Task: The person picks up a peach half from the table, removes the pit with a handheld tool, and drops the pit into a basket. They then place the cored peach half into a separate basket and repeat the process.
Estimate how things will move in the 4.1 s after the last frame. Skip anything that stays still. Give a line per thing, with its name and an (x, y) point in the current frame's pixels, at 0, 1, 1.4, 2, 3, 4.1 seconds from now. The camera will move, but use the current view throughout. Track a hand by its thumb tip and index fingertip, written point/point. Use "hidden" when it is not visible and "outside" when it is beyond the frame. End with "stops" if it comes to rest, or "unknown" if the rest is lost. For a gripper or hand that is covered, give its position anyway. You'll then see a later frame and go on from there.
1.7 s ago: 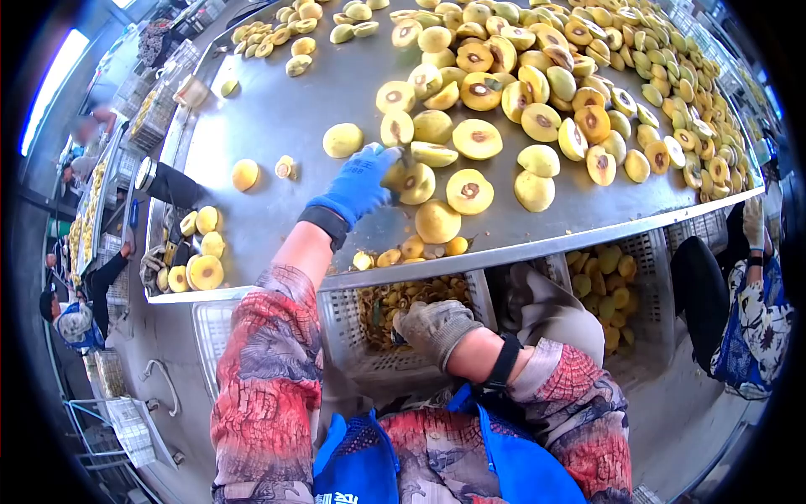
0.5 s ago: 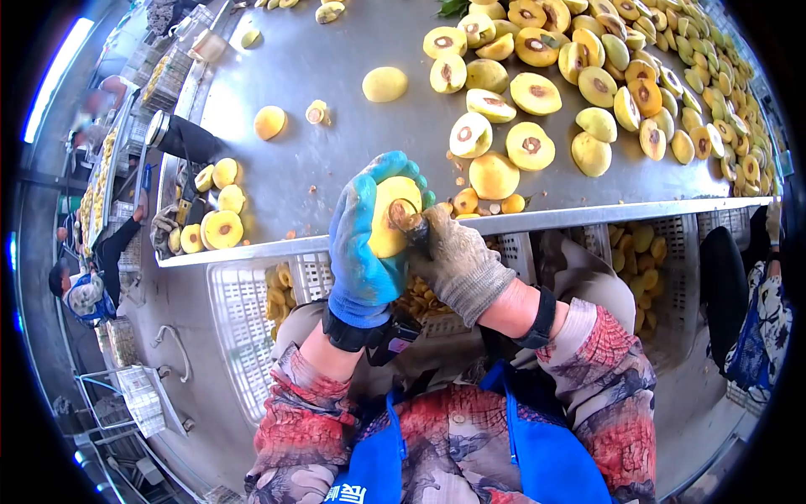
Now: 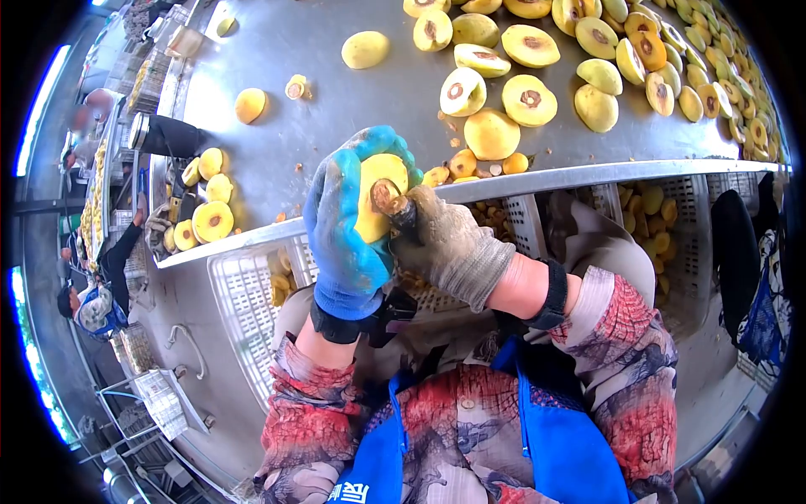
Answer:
pitting tool with black handle: (403, 214) (421, 258) (419, 274) (467, 263) hidden (454, 297)
yellow peach half: (380, 195) (403, 230) (397, 238) (285, 189) hidden hidden
yellow peach half: (462, 92) (462, 92) (462, 92) (462, 92) (462, 92) (474, 112)
left hand: (350, 165)/(382, 141) (407, 197)/(434, 204) (391, 197)/(434, 199) (245, 159)/(271, 134) (471, 496)/(501, 488) (469, 108)/(496, 73)
right hand: (385, 236)/(402, 209) (407, 306)/(408, 283) (413, 322)/(423, 312) (479, 264)/(473, 252) (457, 282)/(453, 279) (471, 296)/(467, 293)

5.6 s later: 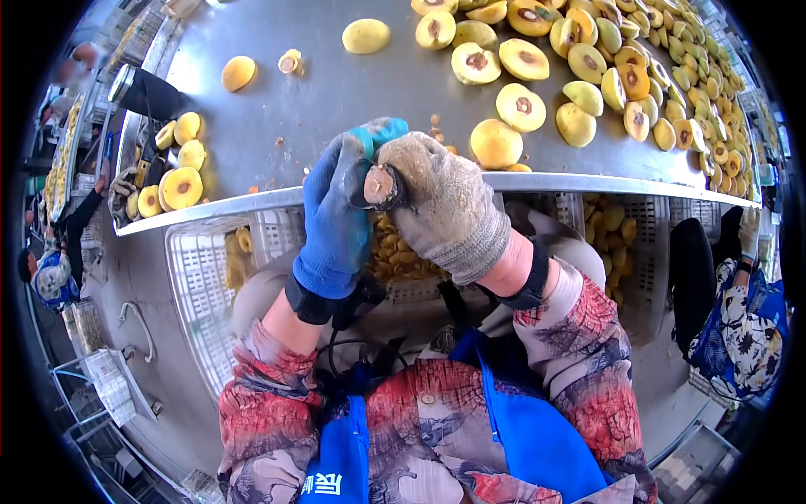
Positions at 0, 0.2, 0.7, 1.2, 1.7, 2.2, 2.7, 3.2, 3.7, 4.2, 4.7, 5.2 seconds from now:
pitting tool with black handle: (382, 188) (368, 200) (385, 189) (381, 226) (372, 191) (372, 205) (379, 210) (391, 227) (396, 251) (405, 259) (409, 258) (427, 265)
yellow peach half: hidden hidden (338, 170) (326, 172) (351, 180) (355, 189) (373, 173) (373, 176) (386, 195) (381, 199) (391, 200) (233, 212)
left hand: (351, 146)/(388, 128) (340, 138)/(381, 127) (290, 116)/(345, 109) (280, 118)/(335, 113) (326, 135)/(360, 131) (327, 143)/(357, 138) (357, 144)/(379, 127) (394, 147)/(410, 137) (424, 196)/(428, 184) (420, 196)/(433, 184) (418, 174)/(440, 171) (175, 180)/(218, 158)
right hand: (388, 194)/(378, 159) (381, 191)/(372, 169) (369, 210)/(386, 174) (384, 231)/(391, 209) (372, 206)/(380, 187) (361, 229)/(372, 194) (358, 235)/(373, 195) (374, 257)/(375, 232) (383, 290)/(388, 269) (395, 309)/(402, 305) (408, 312)/(412, 308) (441, 267)/(440, 254)

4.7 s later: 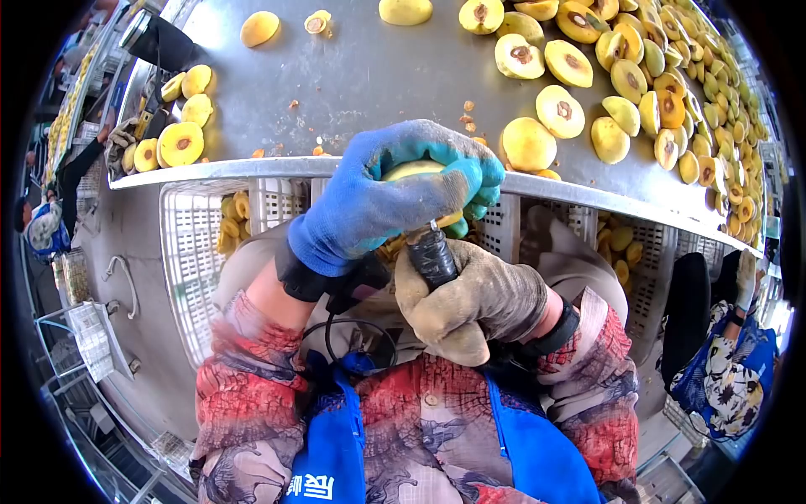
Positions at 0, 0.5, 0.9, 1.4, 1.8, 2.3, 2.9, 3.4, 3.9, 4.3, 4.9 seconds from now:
pitting tool with black handle: (433, 260) (437, 261) (414, 273) (414, 269) (391, 264) (429, 175) (417, 169) (424, 178) (421, 191) (424, 201) (426, 235)
yellow peach half: (419, 189) (216, 183) hidden hidden hidden hidden hidden hidden hidden hidden hidden
yellow peach half: (259, 29) (259, 29) (259, 29) (259, 29) (265, 37) (366, 121) (410, 147) (419, 157) (427, 167) (431, 159) (434, 179)
peach pit: hidden hidden hidden hidden hidden (372, 119) (420, 148) (431, 159) (433, 173) (438, 164) hidden
left hand: (466, 166)/(483, 165) (167, 133)/(222, 112) (177, 222)/(167, 200) (272, 22)/outside (271, 19)/(270, 17) (321, 57)/(392, 59) (380, 99)/(427, 82) (382, 119)/(433, 88) (405, 133)/(437, 107) (410, 101)/(446, 94) (467, 168)/(474, 160)
right hand: (424, 322)/(428, 316) (451, 265)/(452, 251) (434, 279)/(423, 265) (432, 267)/(425, 256) (400, 277)/(399, 256) (398, 205)/(427, 161) (404, 192)/(429, 164) (414, 194)/(428, 172) (406, 218)/(420, 181) (391, 234)/(402, 193) (405, 283)/(403, 228)

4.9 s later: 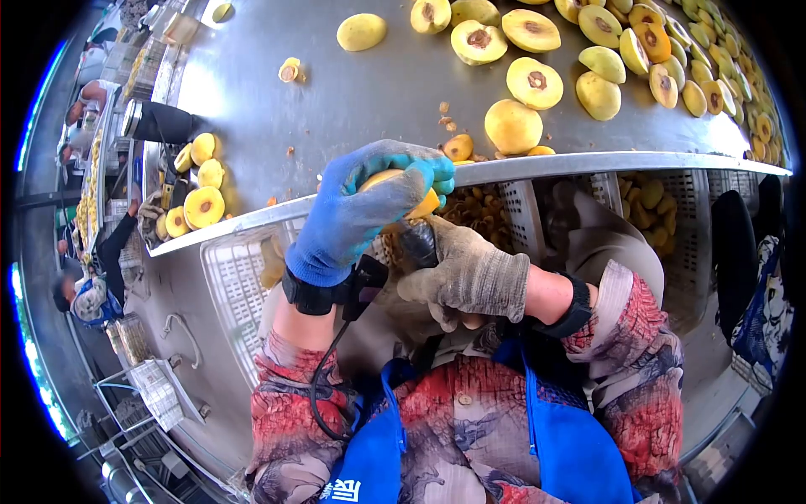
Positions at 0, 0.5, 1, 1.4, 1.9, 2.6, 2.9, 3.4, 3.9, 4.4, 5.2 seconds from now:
pitting tool with black handle: (418, 243) (417, 254) (414, 262) (459, 245) (449, 250) (431, 260) (440, 198) (423, 185) (410, 196) (417, 232) (422, 242)
yellow peach half: (401, 193) (401, 201) (396, 181) (201, 242) hidden hidden hidden hidden hidden hidden hidden
yellow peach half: (361, 31) (361, 31) (361, 31) (361, 31) (361, 31) (324, 71) (353, 140) (390, 166) (386, 176) (406, 196) (408, 194)
peach pit: hidden hidden hidden hidden hidden (330, 73) (355, 144) (401, 168) (395, 178) (402, 206) hidden
left hand: (423, 175)/(436, 163) (426, 188)/(443, 173) (343, 130)/(420, 124) (213, 238)/(198, 221) (368, 30)/outside (300, 52)/(322, 46) (301, 103)/(359, 87) (330, 133)/(387, 108) (349, 154)/(380, 114) (391, 151)/(426, 141) (416, 176)/(432, 151)
right hand: (401, 293)/(401, 241) (402, 308)/(415, 299) (399, 290)/(405, 267) (468, 246)/(468, 244) (441, 265)/(437, 260) (434, 275)/(433, 249) (423, 234)/(439, 180) (404, 207)/(427, 175) (397, 218)/(409, 188) (393, 258)/(410, 216) (408, 288)/(413, 246)

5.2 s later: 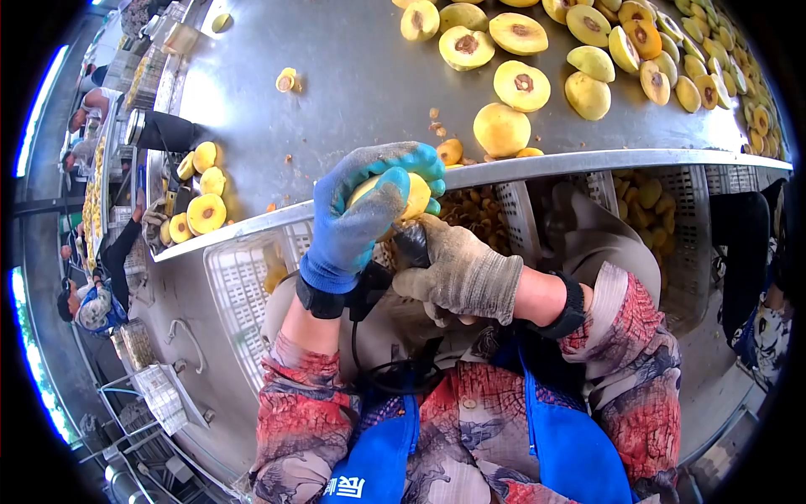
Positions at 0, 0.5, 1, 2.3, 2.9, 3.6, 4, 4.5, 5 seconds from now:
pitting tool with black handle: (411, 244) (416, 260) (417, 273) (409, 272) (422, 275) (438, 280) (417, 197) (402, 196) (398, 218)
yellow peach half: (393, 198) (396, 211) (398, 220) (274, 217) hidden hidden hidden hidden hidden
yellow peach half: (501, 130) (501, 130) (501, 130) (501, 130) (501, 130) (396, 105) (361, 177) (374, 187) (375, 202)
left hand: (400, 181)/(416, 157) (418, 191)/(438, 175) (403, 201)/(447, 179) (205, 202)/(261, 155) (470, 161)/(434, 95) (361, 70)/(401, 60) (314, 129)/(369, 112) (338, 156)/(368, 128) (345, 168)/(372, 145)
right hand: (397, 288)/(404, 248) (399, 311)/(413, 304) (418, 328)/(436, 328) (424, 266)/(424, 259) (442, 275)/(440, 271) (457, 282)/(454, 277) (402, 229)/(422, 181) (393, 215)/(409, 192) (383, 242)/(399, 206)

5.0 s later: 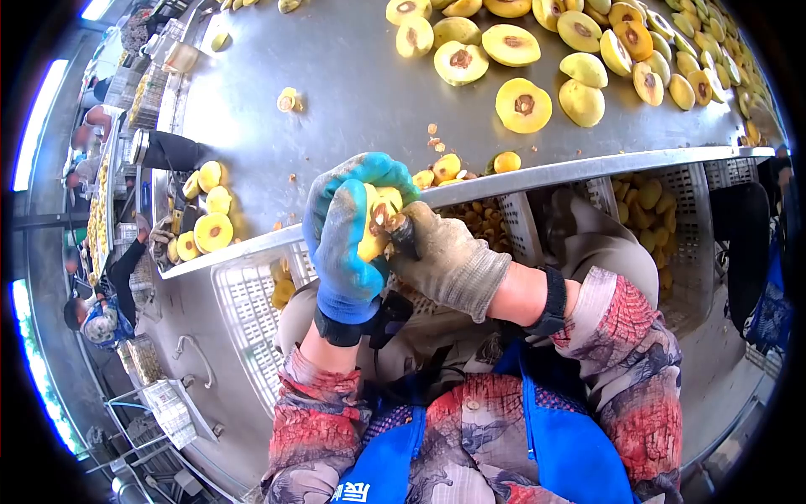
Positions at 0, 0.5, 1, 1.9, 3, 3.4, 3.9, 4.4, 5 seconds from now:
pitting tool with black handle: (401, 234) (415, 237) (420, 260) (427, 289) hidden hidden (447, 203) (420, 204) (400, 218)
yellow peach half: (378, 220) (386, 209) (394, 219) (402, 236) hidden hidden hidden hidden hidden
yellow peach half: (523, 106) (523, 106) (523, 106) (523, 106) (523, 106) (501, 128) (382, 150) (389, 190) (384, 205)
left hand: (347, 190)/(372, 166) (360, 188)/(399, 156) (415, 202)/(426, 181) (392, 212)/(445, 191) (502, 118)/(502, 58) (503, 134)/(511, 94) (374, 129)/(371, 97) (337, 161)/(366, 137) (343, 177)/(376, 149)
right hand: (387, 258)/(401, 222) (397, 276)/(404, 243) (402, 301)/(407, 268) (429, 346)/(433, 342) (451, 291)/(451, 289) (471, 298)/(470, 292) (428, 233)/(452, 193) (412, 226)/(428, 198) (392, 247)/(405, 209)

